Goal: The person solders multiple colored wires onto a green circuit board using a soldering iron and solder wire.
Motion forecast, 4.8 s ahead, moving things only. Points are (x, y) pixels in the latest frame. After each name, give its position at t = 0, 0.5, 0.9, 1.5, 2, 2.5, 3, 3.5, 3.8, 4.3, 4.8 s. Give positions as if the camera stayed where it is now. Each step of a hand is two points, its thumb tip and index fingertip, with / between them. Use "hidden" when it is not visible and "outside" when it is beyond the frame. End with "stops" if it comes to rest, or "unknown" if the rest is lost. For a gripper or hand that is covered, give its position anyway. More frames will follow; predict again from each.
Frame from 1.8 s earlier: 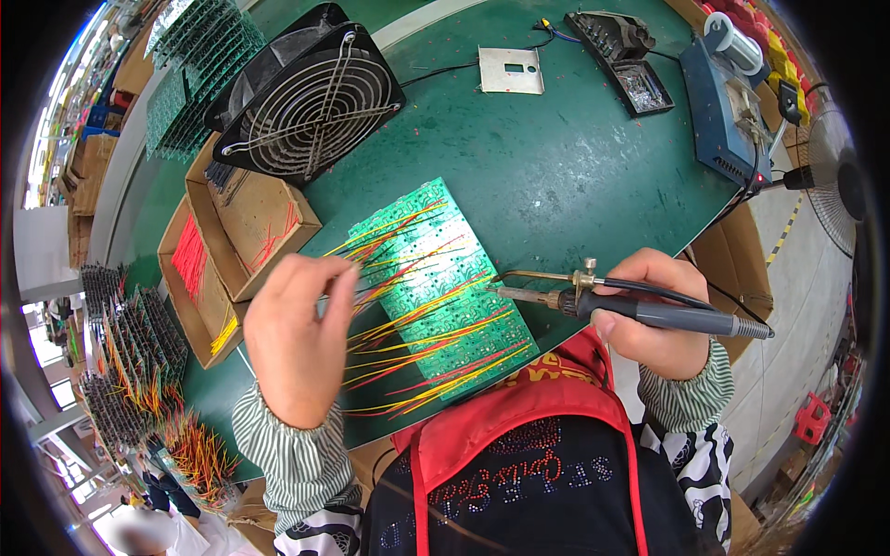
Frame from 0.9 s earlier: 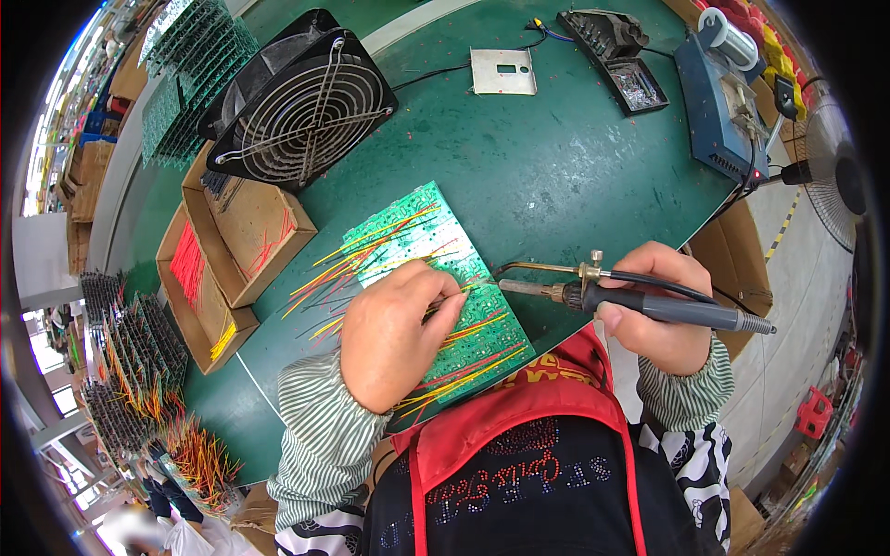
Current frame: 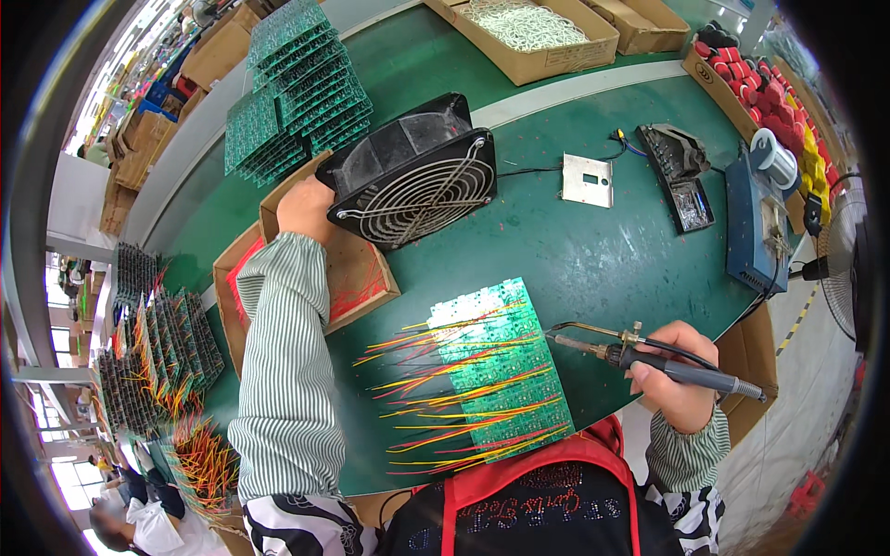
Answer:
gray soldering iron with solder feed tube: (656, 366) (656, 364) (662, 381) (645, 433) (610, 450) (604, 445) (619, 445) (628, 442) (623, 440) (637, 442) (649, 437)
small bunch of black wires: hidden (331, 222) (320, 235) (421, 357) (445, 430) (443, 428) (440, 429) (470, 424) (474, 424) (471, 425) (502, 414)
left hand: (329, 203)/(329, 194) (326, 232)/(324, 224) (305, 236)/(307, 233) (406, 377)/(403, 368) (466, 428)/(459, 423) (463, 431)/(456, 426) (462, 432)/(456, 426) (487, 425)/(480, 419) (489, 424)/(482, 420) (482, 423)/(477, 421) (513, 417)/(509, 411)
right hand: (635, 367)/(645, 354) (635, 367)/(644, 351) (641, 382)/(649, 365) (615, 438)/(628, 417) (573, 456)/(584, 436) (568, 451)/(577, 433) (587, 452)/(598, 432) (594, 446)/(605, 429) (591, 447)/(601, 428) (607, 448)/(617, 429) (618, 441)/(628, 425)

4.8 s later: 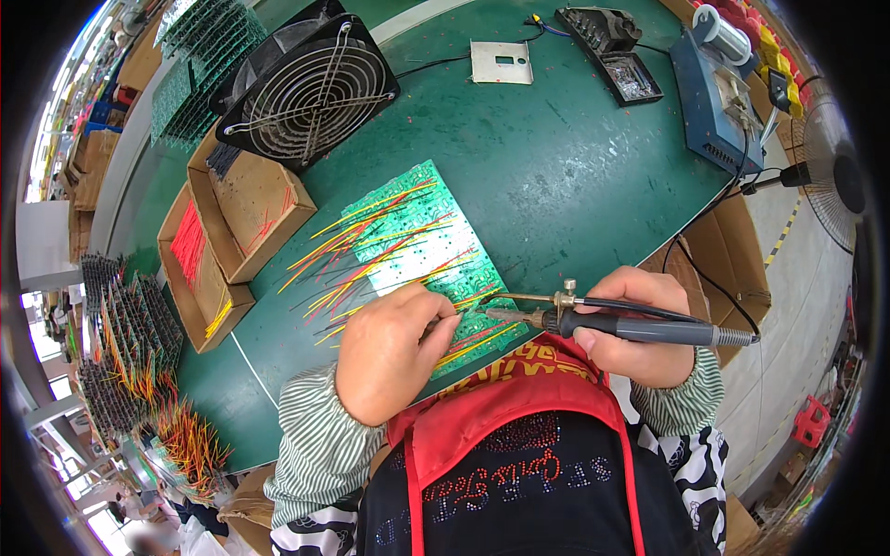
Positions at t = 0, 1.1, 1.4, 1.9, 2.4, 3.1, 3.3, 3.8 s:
gray soldering iron with solder feed tube: (620, 327) (639, 315) (642, 314) (631, 373) (580, 383) (605, 352) (619, 326) (618, 284)
small bunch of black wires: (437, 321) (458, 309) (457, 310) (430, 347) (405, 380) (393, 374) hidden hidden
left hand: (451, 323)/(444, 316) (470, 308)/(466, 300) (471, 309)/(466, 301) (421, 367)/(417, 358) (423, 380)/(417, 375) (411, 373)/(404, 366) (276, 279)/(270, 277) (244, 151)/(247, 144)
right hand: (580, 336)/(590, 314) (605, 321)/(614, 300) (608, 322)/(617, 300) (600, 383)/(611, 357) (540, 392)/(549, 372) (566, 363)/(577, 337) (588, 340)/(598, 312) (587, 296)/(594, 275)

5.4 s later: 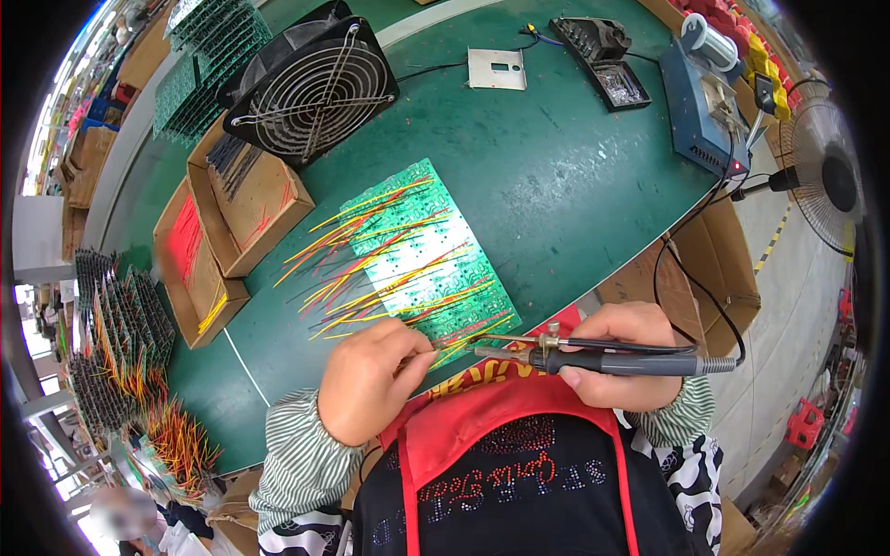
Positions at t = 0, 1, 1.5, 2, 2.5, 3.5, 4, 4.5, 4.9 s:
gray soldering iron with solder feed tube: (601, 363) (634, 305) (613, 336) (599, 359) (594, 356) (596, 359) (601, 363) (599, 358) (625, 355)
small bunch of black wires: (414, 359) hidden hidden (419, 364) (419, 364) (416, 368) (416, 368) (425, 362) (433, 357)
left hand: (428, 358)/(421, 355) (468, 367)/(454, 356) (450, 358)/(440, 353) (440, 361)/(432, 355) stops
right hand: (569, 373)/(577, 350) (602, 311)/(602, 298) (593, 357)/(605, 332) (566, 373)/(573, 345) (561, 370)/(569, 343) (567, 369)/(573, 345) (570, 373)/(577, 348) (569, 369)/(576, 345) (592, 368)/(599, 342)

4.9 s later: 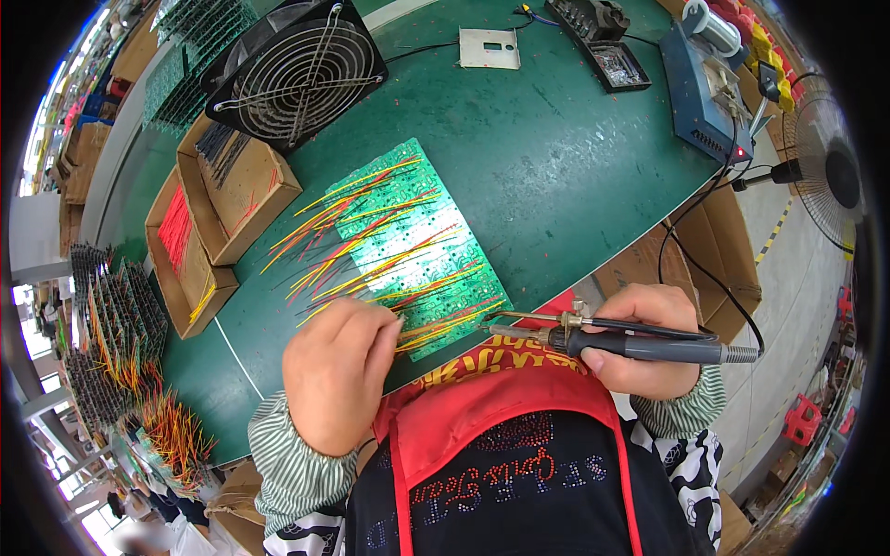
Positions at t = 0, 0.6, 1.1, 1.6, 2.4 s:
gray soldering iron with solder feed tube: (623, 345) (614, 338) (635, 335) (644, 330) (638, 293)
left hand: (402, 332)/(397, 324) (449, 334)/(443, 329) (450, 337)/(442, 333) (477, 323)/(469, 317) (451, 334)/(445, 327)
right hand: (588, 357)/(596, 330) (582, 347)/(588, 322) (603, 348)/(612, 320) (610, 340)/(621, 314) (614, 308)/(621, 282)

